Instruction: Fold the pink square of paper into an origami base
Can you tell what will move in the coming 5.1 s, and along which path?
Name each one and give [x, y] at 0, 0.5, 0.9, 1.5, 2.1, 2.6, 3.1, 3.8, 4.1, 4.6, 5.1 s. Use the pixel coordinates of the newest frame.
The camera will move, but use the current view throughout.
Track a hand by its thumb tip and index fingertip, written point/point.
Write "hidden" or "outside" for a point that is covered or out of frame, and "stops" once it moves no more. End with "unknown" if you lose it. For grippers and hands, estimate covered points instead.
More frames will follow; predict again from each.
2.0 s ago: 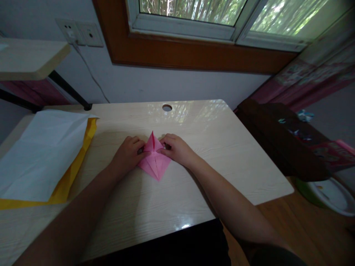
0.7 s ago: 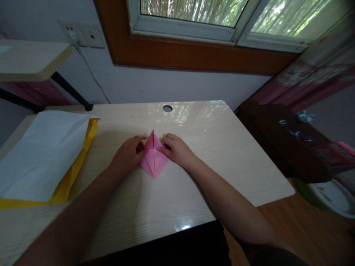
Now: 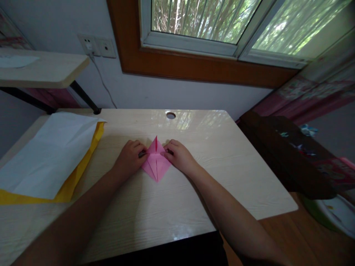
pink origami paper: [156, 160] [157, 163] [155, 160] [154, 160] [149, 162] [149, 161] [150, 159] stops
left hand: [148, 154]/[147, 154] [150, 159]/[145, 161] [149, 157]/[148, 150] [149, 157]/[148, 134] [147, 149]/[143, 136] [139, 142]/[139, 137] [136, 139]/[134, 134] [135, 141]/[137, 141] [133, 139]/[135, 139] [130, 140]/[136, 137] [131, 143]/[138, 140]
right hand: [163, 153]/[163, 154] [162, 155]/[164, 152] [160, 157]/[159, 155] [156, 165]/[156, 156] [156, 166]/[150, 164] [157, 165]/[151, 161] [157, 163]/[153, 158] [157, 163]/[153, 158] [157, 163]/[153, 158] [158, 163]/[151, 157] [165, 158]/[155, 158]

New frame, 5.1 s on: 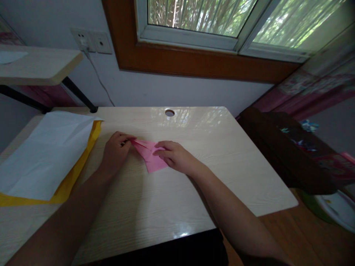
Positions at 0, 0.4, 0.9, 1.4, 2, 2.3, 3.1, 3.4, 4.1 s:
pink origami paper: [150, 155] [156, 153] [158, 153] [159, 154] [157, 153] [155, 152] [155, 148] stops
left hand: [129, 142]/[136, 138] [141, 154]/[152, 151] [147, 159]/[155, 153] [150, 162]/[159, 156] [148, 159]/[155, 153] [145, 156]/[152, 150] [147, 156]/[151, 154] [148, 158]/[153, 156] [149, 159]/[153, 157]
right hand: [164, 157]/[154, 156] [165, 154]/[157, 153] [165, 153]/[158, 151] [164, 153]/[158, 154] [164, 157]/[160, 155] [163, 159]/[159, 155] [165, 152]/[158, 150] [162, 159]/[159, 160] [159, 163]/[158, 165]

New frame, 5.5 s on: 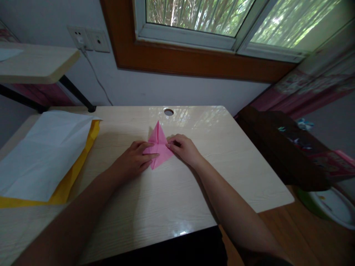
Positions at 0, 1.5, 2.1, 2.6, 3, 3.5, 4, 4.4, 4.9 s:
pink origami paper: [159, 149] [155, 153] [149, 159] [155, 153] [157, 149] [159, 149] [156, 149] stops
left hand: [150, 160]/[160, 156] [149, 155]/[154, 154] [139, 142]/[136, 133] [139, 143]/[137, 139] [136, 141]/[134, 138] [135, 141]/[134, 138] [136, 142]/[135, 140] [131, 138]/[131, 135] [133, 145]/[136, 139]
right hand: [168, 144]/[166, 145] [156, 162]/[156, 151] [157, 163]/[150, 160] [167, 154]/[158, 155] [169, 151]/[161, 150] [171, 150]/[163, 148] [163, 152]/[155, 143] [157, 155]/[153, 146] [159, 155]/[153, 146]

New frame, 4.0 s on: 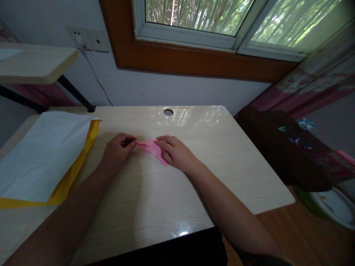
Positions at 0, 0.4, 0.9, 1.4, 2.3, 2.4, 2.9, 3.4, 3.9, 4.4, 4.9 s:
pink origami paper: [155, 149] [153, 150] [153, 150] [154, 150] [155, 151] [157, 151] [158, 153] [167, 148] [172, 140] stops
left hand: [136, 142]/[135, 140] [130, 138]/[130, 135] [132, 145]/[135, 139] [138, 144]/[137, 141] [141, 148]/[142, 147] [143, 152]/[144, 150] [144, 160]/[148, 158] [148, 164]/[154, 163] [149, 168]/[160, 169] [148, 169]/[159, 170] [147, 171]/[158, 171]
right hand: [162, 152]/[154, 143] [157, 155]/[152, 146] [158, 155]/[153, 146] [159, 154]/[153, 146] [161, 153]/[156, 148] [161, 153]/[158, 149] [161, 153]/[160, 150] [159, 161]/[158, 158] [161, 162]/[162, 162] stops

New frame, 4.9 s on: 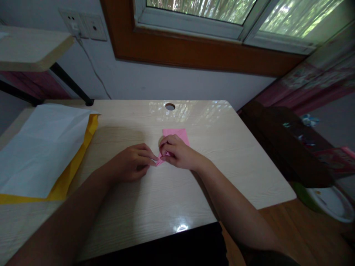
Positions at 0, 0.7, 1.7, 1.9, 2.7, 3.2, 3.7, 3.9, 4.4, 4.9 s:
pink origami paper: [176, 135] [176, 135] [177, 134] [173, 138] [162, 144] [163, 147] [168, 153] stops
left hand: [148, 166]/[160, 167] [148, 166]/[159, 168] [150, 166]/[160, 167] [149, 162]/[157, 162] [145, 151]/[152, 147] [146, 153]/[153, 148] [146, 153]/[152, 147] stops
right hand: [164, 156]/[165, 158] [164, 155]/[165, 158] [164, 152]/[163, 154] [166, 149]/[163, 147] [162, 145]/[158, 138] [162, 144]/[162, 142] stops

